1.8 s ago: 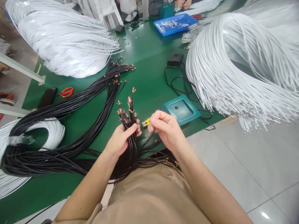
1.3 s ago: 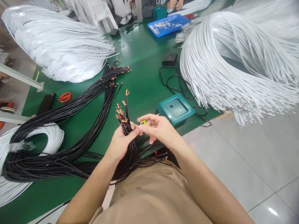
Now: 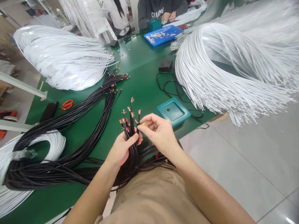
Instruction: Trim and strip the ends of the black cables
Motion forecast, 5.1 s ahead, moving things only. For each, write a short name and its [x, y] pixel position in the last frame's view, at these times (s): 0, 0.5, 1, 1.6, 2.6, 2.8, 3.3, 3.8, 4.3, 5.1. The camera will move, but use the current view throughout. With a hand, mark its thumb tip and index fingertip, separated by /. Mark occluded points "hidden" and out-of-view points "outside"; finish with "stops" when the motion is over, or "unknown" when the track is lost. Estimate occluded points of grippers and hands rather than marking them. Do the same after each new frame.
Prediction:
left hand: [139, 134]/[139, 133] [141, 136]/[141, 137] [140, 134]/[140, 134] [139, 136]/[139, 132] [143, 138]/[138, 137] [142, 138]/[141, 138] [142, 139]/[145, 138] [140, 137]/[142, 135] [140, 138]/[142, 136] [137, 136]/[132, 136]
right hand: [138, 126]/[140, 123] [141, 119]/[142, 119] [153, 119]/[151, 137] [135, 127]/[138, 130] [138, 122]/[143, 125] [145, 127]/[151, 131] [143, 111]/[144, 110] [151, 121]/[149, 138] [142, 121]/[147, 126] [132, 130]/[135, 132]

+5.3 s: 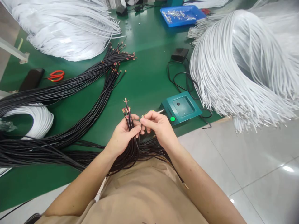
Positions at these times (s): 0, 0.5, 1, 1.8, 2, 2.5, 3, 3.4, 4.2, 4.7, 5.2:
left hand: [142, 126]/[138, 119] [134, 119]/[133, 120] [139, 131]/[131, 123] [135, 129]/[132, 123] [135, 131]/[132, 124] [135, 130]/[133, 120] [138, 132]/[132, 126] [142, 136]/[136, 131] [141, 133]/[134, 127] [134, 135]/[132, 125] [136, 133]/[127, 131]
right hand: [141, 118]/[146, 122] [134, 140]/[140, 144] [135, 136]/[142, 141] [143, 127]/[143, 137] [139, 126]/[140, 129] [137, 128]/[141, 130] [139, 121]/[141, 128] [144, 116]/[142, 116] [137, 124]/[136, 122] [143, 122]/[138, 133] [138, 125]/[137, 127]

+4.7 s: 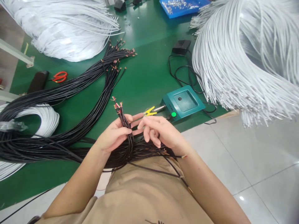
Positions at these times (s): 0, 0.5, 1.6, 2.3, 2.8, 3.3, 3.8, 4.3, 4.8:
left hand: [134, 131]/[132, 122] [136, 129]/[128, 128] [141, 129]/[129, 131] [139, 127]/[132, 125] [140, 127]/[139, 114] [141, 128]/[140, 115] [139, 128]/[141, 121] stops
right hand: [143, 118]/[138, 130] [138, 122]/[138, 123] [138, 125]/[143, 125] [143, 117]/[139, 117] [142, 117]/[141, 121] [143, 116]/[142, 123] [144, 120]/[142, 124] stops

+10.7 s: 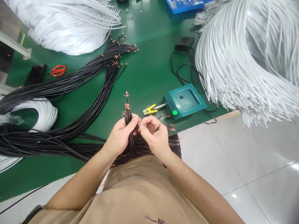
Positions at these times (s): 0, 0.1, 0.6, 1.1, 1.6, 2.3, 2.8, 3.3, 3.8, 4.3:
bunch of black cables: [131, 136] [130, 136] [131, 136] [130, 135] [133, 133] [137, 130] [138, 131] [137, 130] [133, 129] [132, 129]
left hand: [139, 117]/[139, 124] [139, 117]/[138, 124] [139, 122]/[138, 118] [140, 124]/[131, 122] [140, 121]/[141, 121] [144, 122]/[144, 116] [144, 119]/[141, 115] [143, 119]/[138, 118] [139, 119]/[134, 118] [138, 118]/[135, 117]
right hand: [140, 125]/[142, 127] [140, 126]/[142, 127] [139, 123]/[143, 126] [139, 121]/[138, 123] [146, 121]/[148, 129] [149, 117]/[149, 122] [170, 114]/[165, 124] [150, 112]/[143, 108] [140, 111]/[142, 113] [135, 108]/[138, 112]

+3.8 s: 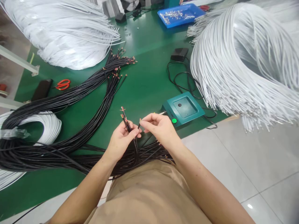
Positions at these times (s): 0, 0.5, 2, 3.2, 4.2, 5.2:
yellow snips: [150, 118] [150, 118] [150, 118] [148, 117] [148, 119] [143, 118]
left hand: [139, 129]/[134, 128] [138, 128]/[135, 127] [135, 126]/[137, 123] [140, 126]/[141, 118] [145, 124]/[142, 119] [140, 124]/[138, 120]
right hand: [139, 122]/[142, 124] [134, 120]/[138, 123] [142, 118]/[144, 133] [146, 121]/[147, 123] [156, 114]/[156, 118] [143, 114]/[141, 117]

